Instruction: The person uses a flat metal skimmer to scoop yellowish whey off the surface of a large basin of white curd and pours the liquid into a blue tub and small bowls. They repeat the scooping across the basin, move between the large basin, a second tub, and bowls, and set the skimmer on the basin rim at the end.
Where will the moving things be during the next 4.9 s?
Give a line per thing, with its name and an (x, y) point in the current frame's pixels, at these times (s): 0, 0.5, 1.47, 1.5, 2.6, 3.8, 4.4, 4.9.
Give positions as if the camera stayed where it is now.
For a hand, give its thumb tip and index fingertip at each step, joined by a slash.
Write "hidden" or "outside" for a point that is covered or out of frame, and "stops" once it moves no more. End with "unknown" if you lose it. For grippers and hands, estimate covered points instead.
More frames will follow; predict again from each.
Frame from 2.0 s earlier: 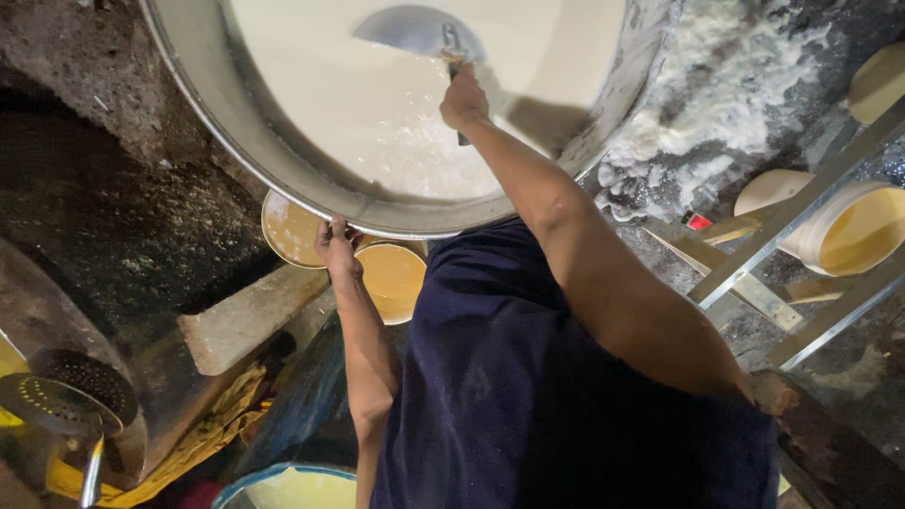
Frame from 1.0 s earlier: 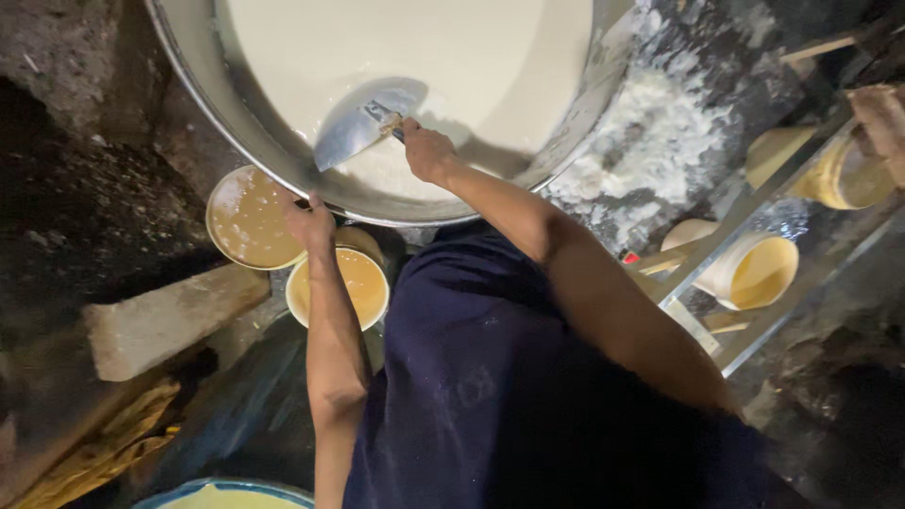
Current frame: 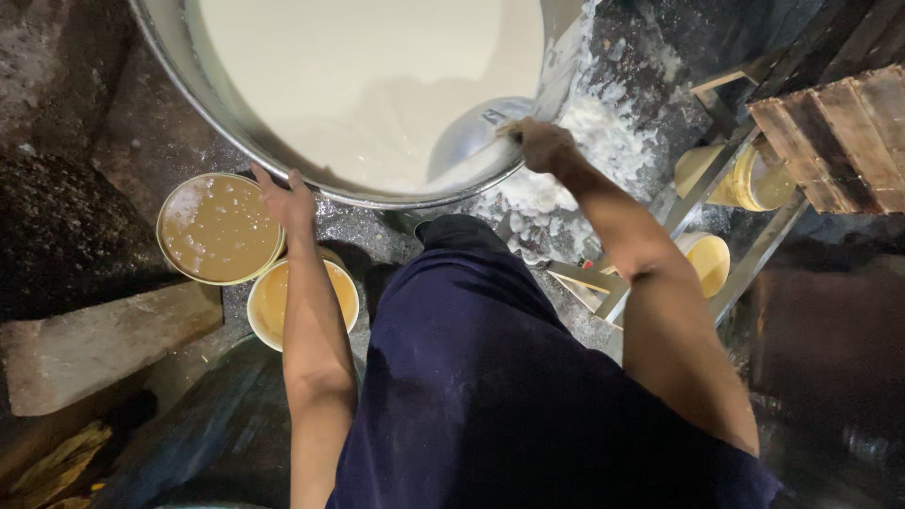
wide shallow metal skimmer with handle: (478, 137) (547, 102) outside outside (415, 72) outside outside (398, 38)
left hand: (295, 168)/(243, 160) (295, 166)/(245, 157) (292, 167)/(245, 156) (292, 167)/(245, 156) (296, 190)/(255, 170) (302, 186)/(262, 179) stops
right hand: (522, 142)/(517, 124) (627, 108)/(620, 100) (581, 27)/(604, 2) (568, 27)/(588, 7) (453, 150)/(458, 133) outside unknown

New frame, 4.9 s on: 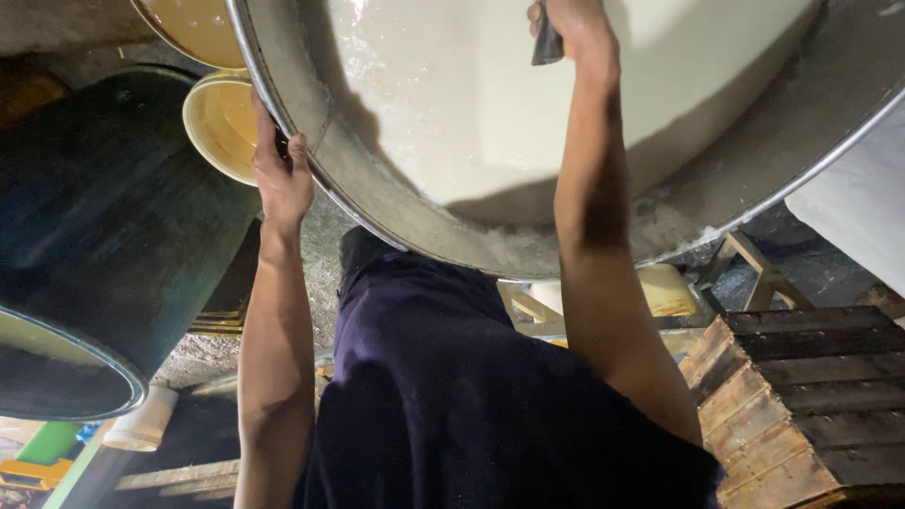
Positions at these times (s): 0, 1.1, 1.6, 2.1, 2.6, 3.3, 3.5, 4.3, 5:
wide shallow metal skimmer with handle: (547, 40) (526, 65) (580, 122) (588, 173) (564, 226) (627, 385) (623, 426) outside outside
left hand: (298, 130)/(254, 88) (300, 120)/(257, 75) (303, 112)/(264, 65) (302, 101)/(263, 51) (310, 84)/(276, 33) (311, 87)/(269, 33) (306, 83)/(266, 33) (283, 142)/(254, 112) (231, 342)/(240, 321)
right hand: outside (557, 156)/(563, 157) (611, 205)/(611, 175) (620, 224)/(636, 211) (595, 280)/(607, 265) (652, 437)/(646, 439) (624, 459)/(618, 456) (454, 234)/(440, 217) outside

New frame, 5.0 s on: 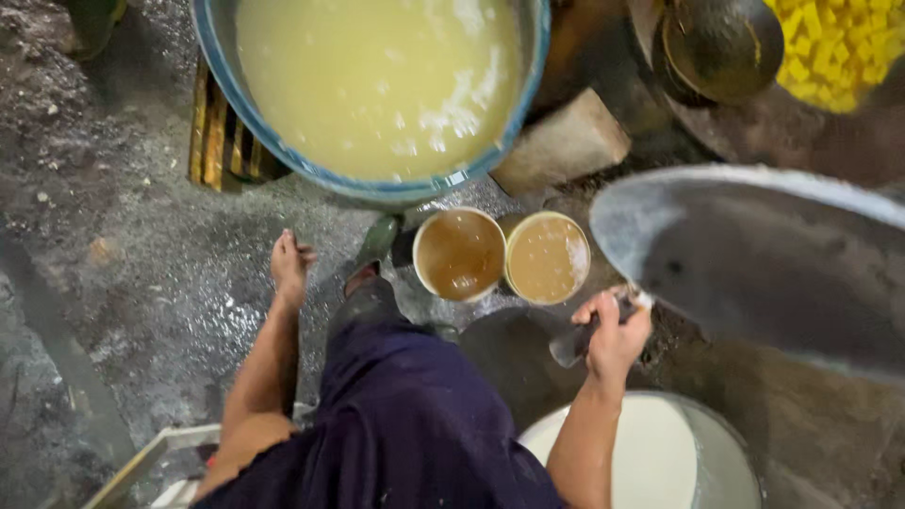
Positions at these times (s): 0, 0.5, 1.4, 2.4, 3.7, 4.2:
wide shallow metal skimmer with handle: (756, 262) outside (351, 53) (628, 433) (585, 467) (537, 496)
left hand: (286, 220)/(299, 221) (262, 122)/(246, 118) (261, 132)/(242, 133) (336, 217)/(321, 211) (484, 318)/(485, 306) (493, 319)/(495, 306)
right hand: (604, 292)/(611, 293) (491, 73)/(505, 67) (377, 160)/(386, 162) (549, 484)/(546, 491) (555, 461)/(551, 463) (496, 501)/(493, 502)

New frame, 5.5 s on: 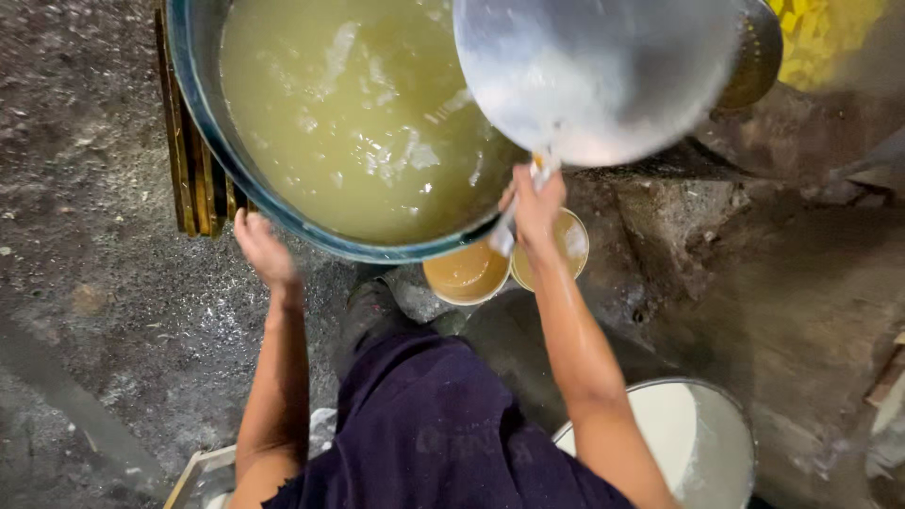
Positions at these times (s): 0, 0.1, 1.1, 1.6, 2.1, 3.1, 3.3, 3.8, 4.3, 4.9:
wide shallow metal skimmer with handle: (594, 68) (551, 41) (348, 82) (523, 183) (639, 391) (595, 430) (594, 433) (558, 470) outside outside
left hand: (248, 213)/(240, 200) (266, 200)/(249, 192) (269, 210)/(248, 209) (228, 182)/(216, 184) unknown
right hand: (519, 168)/(528, 164) (502, 127)/(515, 118) (385, 201)/(392, 201) (497, 308)/(500, 311) (571, 446)/(569, 455) (572, 429)/(568, 430) (573, 433)/(569, 434) (539, 454)/(536, 454) outside outside

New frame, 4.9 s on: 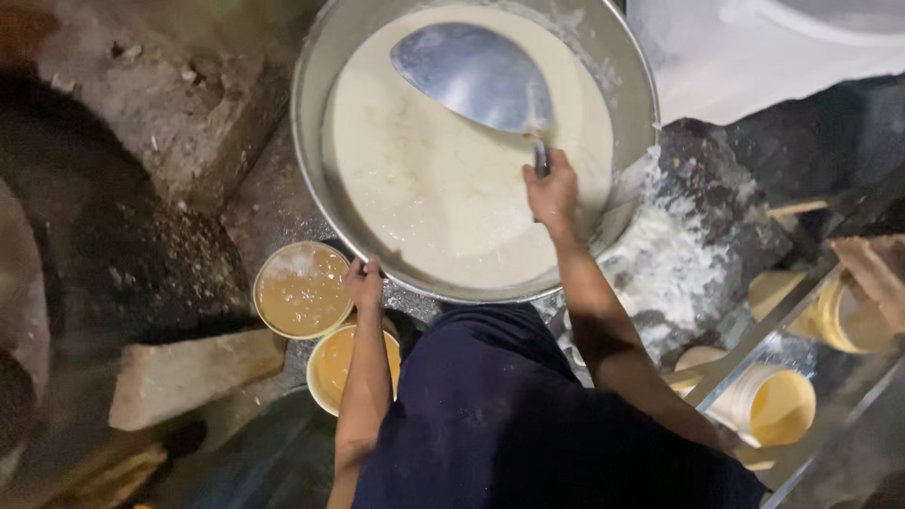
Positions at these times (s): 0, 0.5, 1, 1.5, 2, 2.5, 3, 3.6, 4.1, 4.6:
wide shallow metal skimmer with handle: (474, 78) (419, 43) (392, 99) (431, 161) (479, 199) (534, 218) (586, 208) (636, 168) (612, 189) (610, 201)
left hand: (372, 252)/(373, 250) (379, 251)/(377, 254) (383, 252)/(381, 253) (382, 254)/(382, 254) (379, 259)/(381, 262) (378, 260)/(379, 271) (375, 263)/(376, 260) (368, 264)/(372, 261) (365, 267)/(367, 264) (360, 268)/(363, 269)
right hand: (527, 165)/(543, 158) (443, 105)/(465, 91) (428, 143)/(449, 127) (469, 204)/(486, 189) (520, 240)/(532, 226) (583, 248)/(585, 227) (641, 222)/(645, 219) (632, 166)/(644, 169) (598, 177)/(613, 181) (580, 214)/(585, 219)

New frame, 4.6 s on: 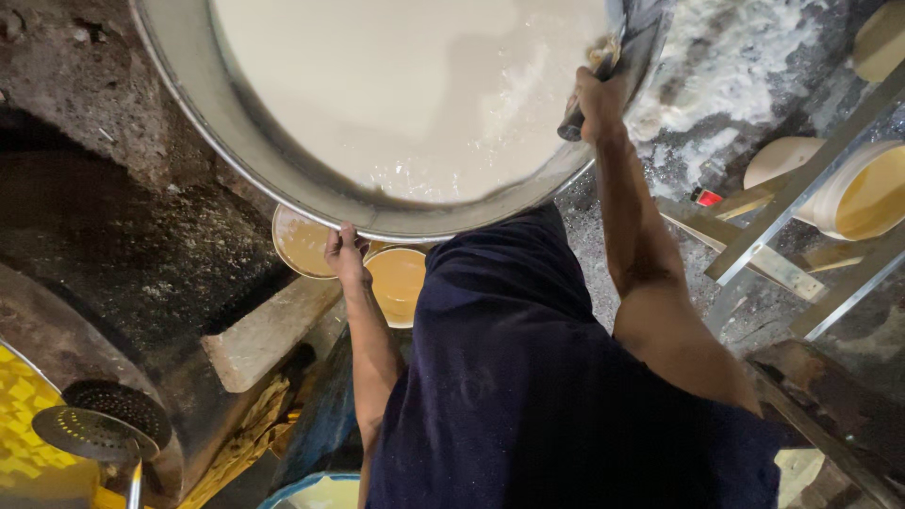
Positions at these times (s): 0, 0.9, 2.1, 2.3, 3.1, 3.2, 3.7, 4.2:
wide shallow metal skimmer with handle: (614, 28) (528, 29) (350, 90) (354, 116) (456, 136) (470, 136) (544, 128) (618, 88)
left hand: (345, 221)/(349, 219) (344, 219)/(348, 218) (347, 211)/(352, 206) (348, 208)/(348, 197) (352, 194)/(351, 192) (352, 195)/(350, 192) (356, 192)/(347, 188) (357, 191)/(343, 184)
right hand: (574, 63)/(583, 67) (511, 84)/(519, 88) (399, 125)/(400, 99) (409, 144)/(404, 121) (516, 160)/(507, 138) (528, 159)/(517, 131) (607, 140)/(599, 115) (721, 103)/(714, 93)

